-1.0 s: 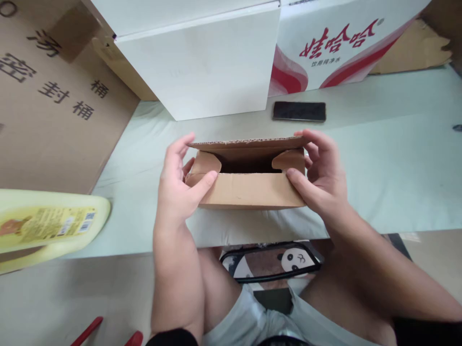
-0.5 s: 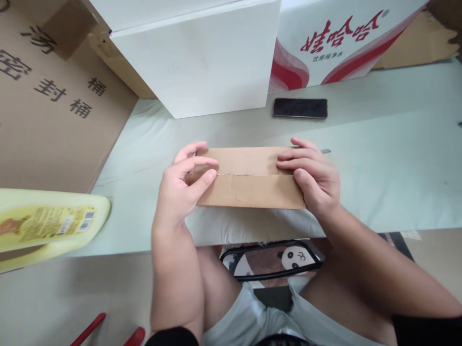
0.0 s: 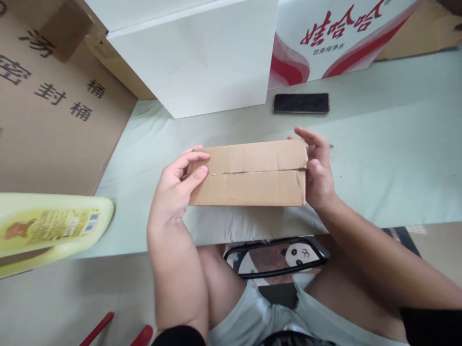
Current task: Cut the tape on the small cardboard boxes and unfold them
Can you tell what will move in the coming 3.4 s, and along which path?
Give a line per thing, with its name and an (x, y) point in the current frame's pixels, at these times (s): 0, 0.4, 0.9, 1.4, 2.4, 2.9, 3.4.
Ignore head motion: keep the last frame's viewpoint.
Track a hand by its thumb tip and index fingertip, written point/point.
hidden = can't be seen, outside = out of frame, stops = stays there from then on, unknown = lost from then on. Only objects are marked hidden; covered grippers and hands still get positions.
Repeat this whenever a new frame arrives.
small brown cardboard box: (249, 174) (233, 160) (247, 129) (256, 167) stops
left hand: (209, 167)/(206, 160) (181, 160)/(178, 155) (195, 149)/(227, 160) (237, 180)/(231, 186) (254, 167)/(258, 145) (255, 168)/(258, 140) (254, 169)/(258, 148)
right hand: (309, 163)/(300, 132) (284, 156)/(277, 145) (296, 189)/(293, 135) (286, 185)/(270, 173) (280, 183)/(265, 180) (287, 187)/(263, 172) (286, 188)/(264, 175)

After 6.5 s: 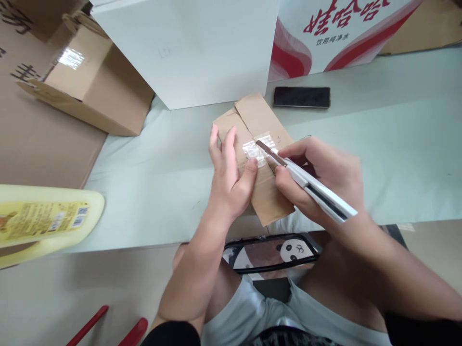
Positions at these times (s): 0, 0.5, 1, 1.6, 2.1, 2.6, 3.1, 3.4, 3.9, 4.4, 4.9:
white utility knife: (309, 183) (304, 181) (299, 177) (294, 171) (293, 167) (292, 164) (292, 168) (297, 172) (303, 179) (307, 181) (310, 183)
left hand: (258, 161)/(238, 127) (259, 161)/(240, 128) (259, 161)/(242, 130) (260, 163)/(244, 131) (261, 162)/(249, 133) stops
right hand: (276, 170)/(280, 169) (275, 170)/(275, 165) (270, 166)/(270, 161) (261, 162)/(266, 153) (257, 159)/(264, 151) (259, 156)/(263, 148) (262, 159)/(262, 150) (266, 162)/(266, 154) (274, 167)/(273, 160) (278, 170)/(279, 166) (277, 170)/(279, 164)

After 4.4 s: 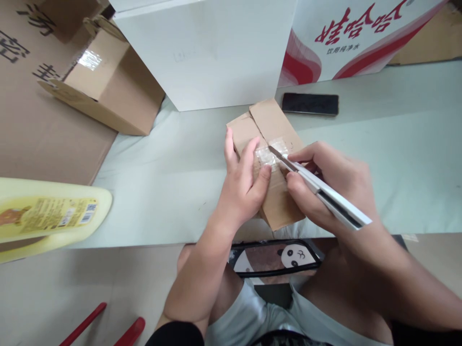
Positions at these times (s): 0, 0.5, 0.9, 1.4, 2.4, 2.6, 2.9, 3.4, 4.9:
white utility knife: (320, 188) (323, 190) (317, 186) (310, 184) (325, 195) (330, 196) (328, 195) (316, 189) (336, 198)
right hand: (290, 175)/(292, 172) (289, 176)/(291, 170) (287, 174)/(287, 168) (281, 170)/(275, 155) (293, 181)/(290, 173) (296, 182)/(292, 173) (294, 181)/(290, 173) (287, 173)/(277, 164) (294, 182)/(293, 177)

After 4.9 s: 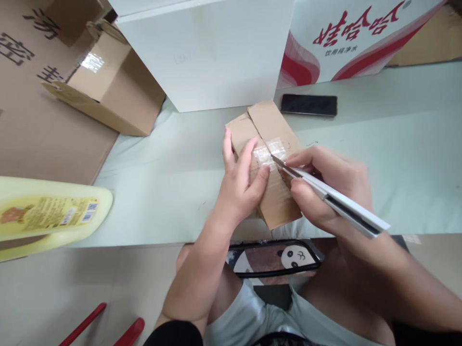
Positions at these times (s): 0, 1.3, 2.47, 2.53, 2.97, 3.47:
white utility knife: (331, 197) (327, 196) (366, 214) (369, 215) (379, 227) (386, 221)
right hand: (291, 181)/(290, 177) (290, 183)/(286, 178) (298, 192)/(303, 198) (299, 193)/(303, 199) (313, 203)/(315, 210) (339, 211)/(330, 213)

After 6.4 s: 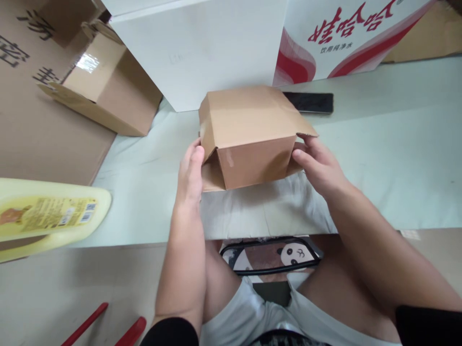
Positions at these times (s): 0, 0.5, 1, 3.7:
small brown cardboard box: (253, 136) (252, 135) (252, 135) (267, 191)
right hand: (290, 150)/(279, 130) (281, 151)/(286, 135) (284, 150)/(300, 144) (301, 151)/(314, 152)

